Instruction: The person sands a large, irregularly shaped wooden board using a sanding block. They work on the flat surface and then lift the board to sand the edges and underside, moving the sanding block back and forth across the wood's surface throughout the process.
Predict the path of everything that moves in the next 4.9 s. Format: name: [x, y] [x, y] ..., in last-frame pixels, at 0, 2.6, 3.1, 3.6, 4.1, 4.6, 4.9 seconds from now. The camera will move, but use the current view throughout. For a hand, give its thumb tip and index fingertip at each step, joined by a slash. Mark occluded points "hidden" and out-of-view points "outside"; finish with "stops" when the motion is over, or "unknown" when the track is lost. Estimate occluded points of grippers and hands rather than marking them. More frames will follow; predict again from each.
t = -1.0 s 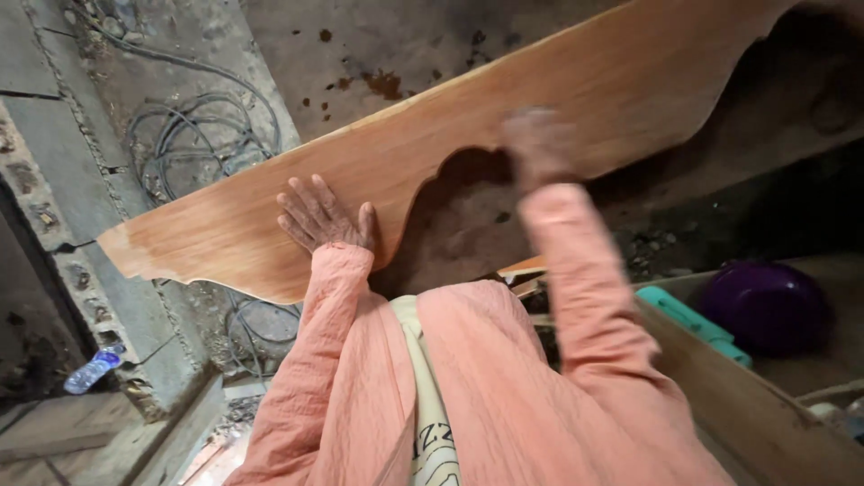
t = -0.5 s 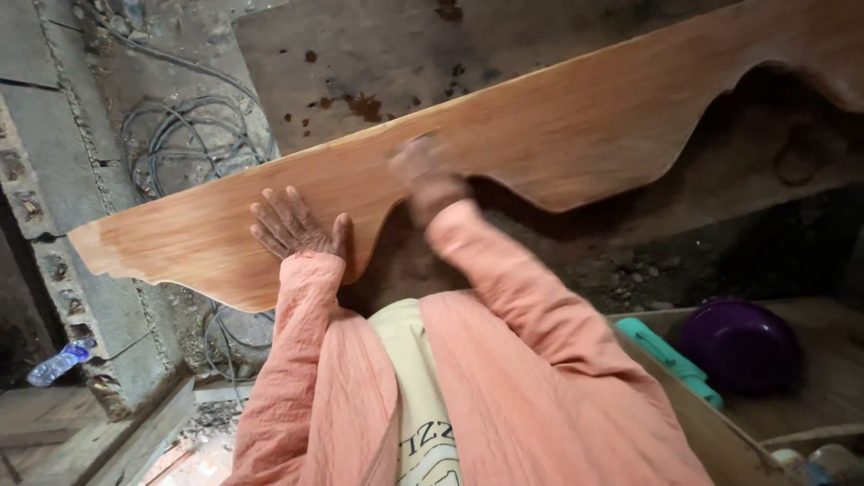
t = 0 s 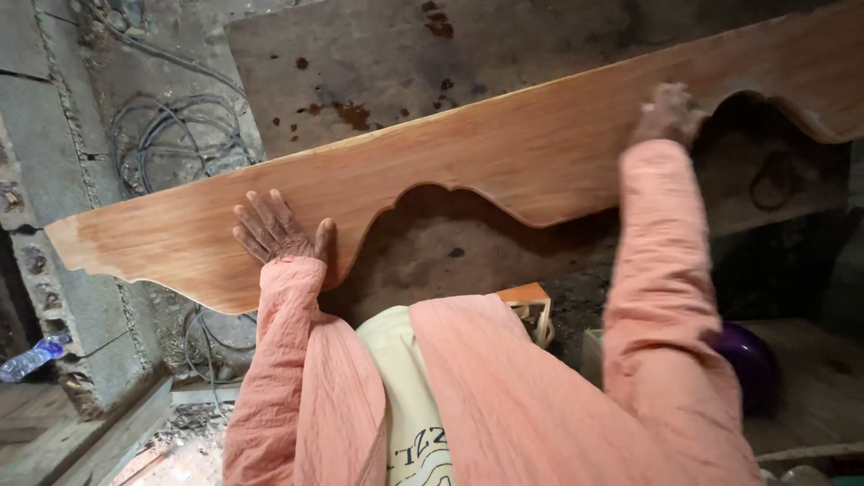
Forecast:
small gray sandpaper piece: [671, 92] [631, 166] [557, 191] [489, 175] [490, 192] [536, 195] [461, 174]
left hand: [329, 221]/[272, 196] [329, 226]/[270, 194] [330, 221]/[270, 191] [329, 217]/[270, 190] [346, 224]/[298, 220] [352, 228]/[307, 227] [351, 226]/[305, 225]
right hand: [652, 104]/[663, 93] [639, 181]/[638, 162] [593, 217]/[580, 190] [474, 204]/[469, 179] [493, 220]/[478, 207] [541, 218]/[523, 209] [475, 199]/[458, 191]

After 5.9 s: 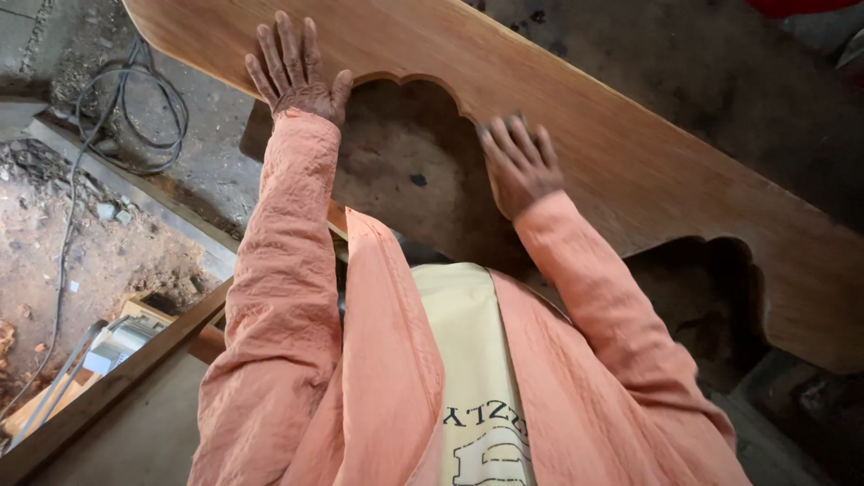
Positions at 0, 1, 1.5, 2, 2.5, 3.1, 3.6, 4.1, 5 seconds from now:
small gray sandpaper piece: [504, 128] [528, 177] [501, 173] [602, 189] [600, 189] [622, 228] [520, 181] [489, 137] [498, 149]
left hand: [353, 70]/[308, 25] [356, 72]/[313, 25] [351, 72]/[306, 23] [360, 81]/[315, 30] [533, 245]/[550, 197] [402, 90]/[379, 33] [409, 93]/[377, 34] [409, 94]/[379, 33] [405, 104]/[380, 34]
right hand: [491, 160]/[485, 137] [523, 209]/[512, 184] [503, 209]/[485, 184] [586, 235]/[604, 194] [591, 201]/[625, 148] [614, 231]/[634, 226] [515, 184]/[538, 183] [492, 141]/[508, 137] [495, 154]/[513, 147]

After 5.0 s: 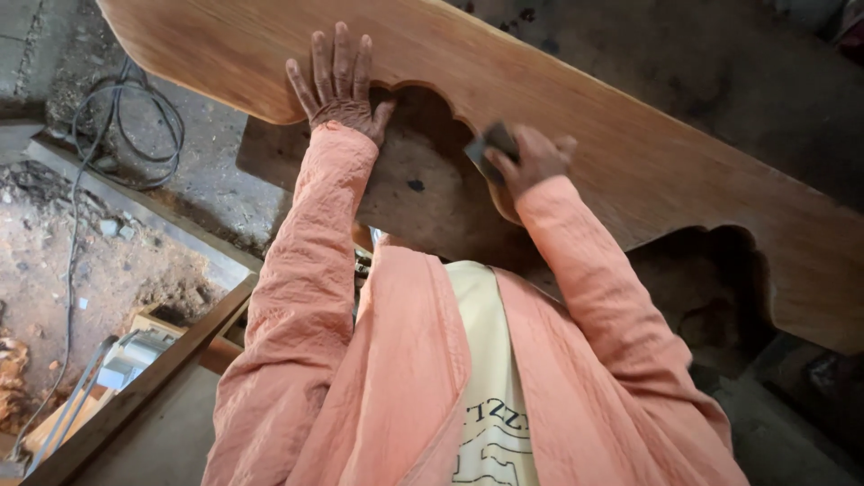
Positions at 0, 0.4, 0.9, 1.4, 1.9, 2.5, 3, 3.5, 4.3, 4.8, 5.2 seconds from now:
small gray sandpaper piece: [491, 147] [499, 192] [640, 224] [636, 214] [651, 208] [634, 220] [652, 211] [637, 209] [605, 221] [569, 222] [694, 191]
right hand: [488, 153]/[507, 144] [503, 190]/[516, 170] [638, 225]/[654, 229] [631, 232]/[639, 226] [653, 209]/[679, 222] [641, 226]/[642, 243] [653, 219]/[656, 238] [636, 215]/[659, 245] [608, 228]/[646, 236] [588, 224]/[610, 226] [699, 198]/[705, 215]

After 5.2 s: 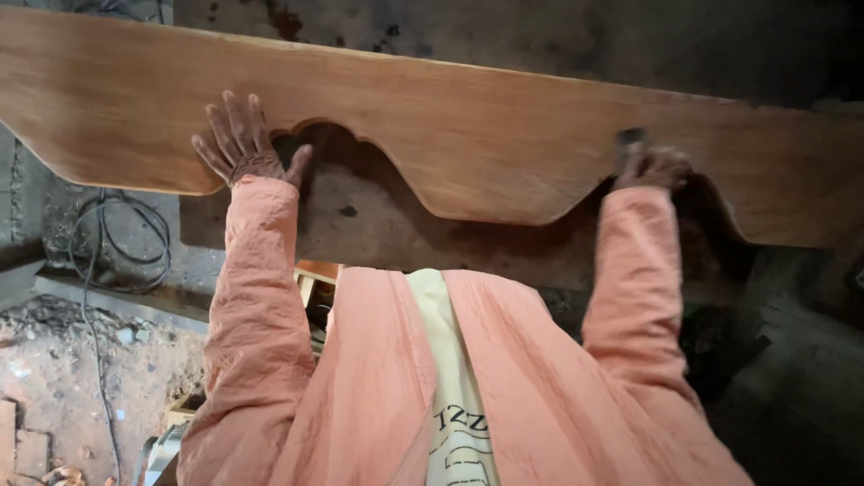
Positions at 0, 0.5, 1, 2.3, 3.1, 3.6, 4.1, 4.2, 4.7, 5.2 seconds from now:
small gray sandpaper piece: [630, 143] [621, 158] [602, 142] [652, 142] [672, 133] [628, 101] [632, 83] [643, 85] [616, 118] [621, 122]
left hand: [309, 154]/[252, 102] [315, 152]/[256, 102] [309, 148]/[250, 98] [455, 187]/[433, 134] stops
right hand: [637, 148]/[650, 162] [612, 156]/[632, 167] [620, 152]/[637, 143] [655, 148]/[686, 148] [673, 132]/[719, 137] [643, 101]/[664, 105] [645, 86]/[671, 78] [653, 83]/[675, 84] [634, 113]/[663, 107] [621, 134]/[654, 125]

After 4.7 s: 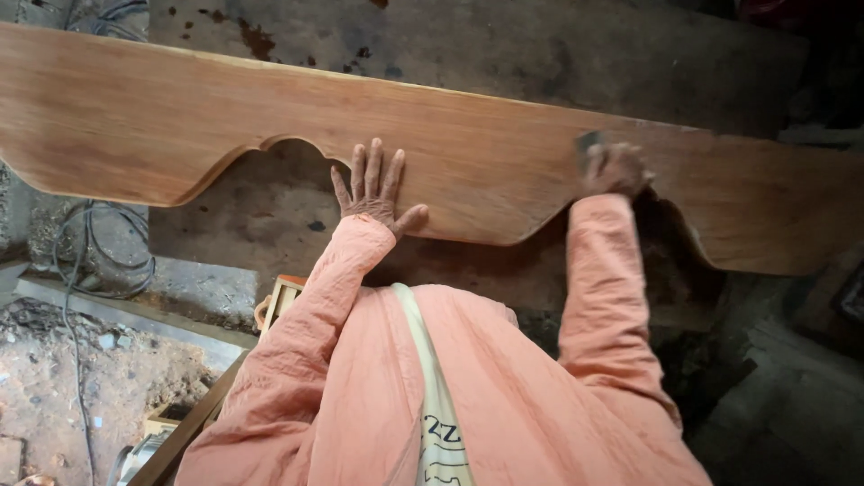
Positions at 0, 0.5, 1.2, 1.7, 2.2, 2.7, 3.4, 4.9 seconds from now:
small gray sandpaper piece: [590, 146] [597, 149] [645, 159] [687, 181] [699, 197] [724, 227] [670, 183] [302, 129]
left hand: [425, 212]/[402, 156] [425, 214]/[401, 158] [428, 212]/[403, 155] [430, 213]/[403, 157] [430, 209]/[404, 154] [433, 211]/[408, 156] [427, 216]/[405, 160] [158, 162]/[120, 123]
right hand: [607, 141]/[634, 137] [597, 160]/[629, 153] [656, 167]/[678, 182] [690, 182]/[713, 199] [698, 202]/[722, 216] [719, 225]/[746, 239] [649, 172]/[676, 156] [304, 125]/[305, 94]

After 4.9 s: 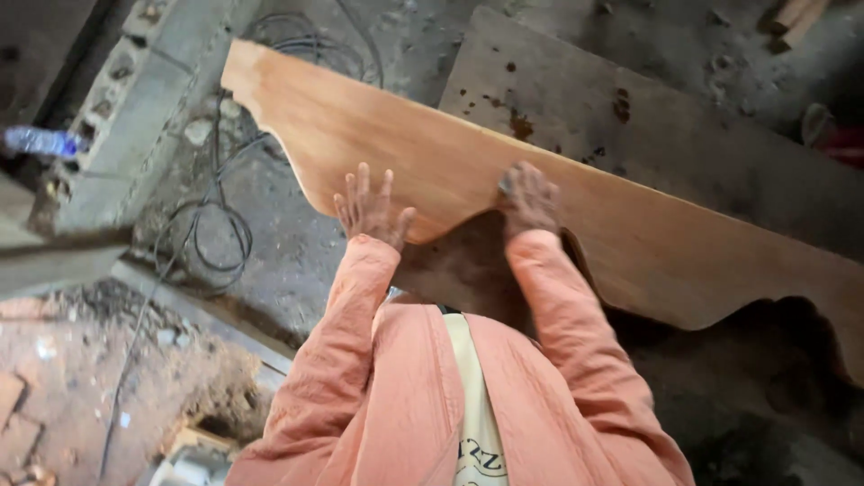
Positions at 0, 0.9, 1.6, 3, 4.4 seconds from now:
small gray sandpaper piece: [509, 186] [500, 174] [465, 182] [461, 210] [481, 157]
left hand: [413, 207]/[389, 171] [463, 175]/[458, 153] [441, 193]/[445, 191] [457, 225]/[455, 198] [343, 157]/[285, 132]
right hand: [510, 184]/[523, 159] [527, 170]/[514, 180] [512, 181]/[495, 164] [460, 216]/[461, 185] [491, 192]/[479, 158]

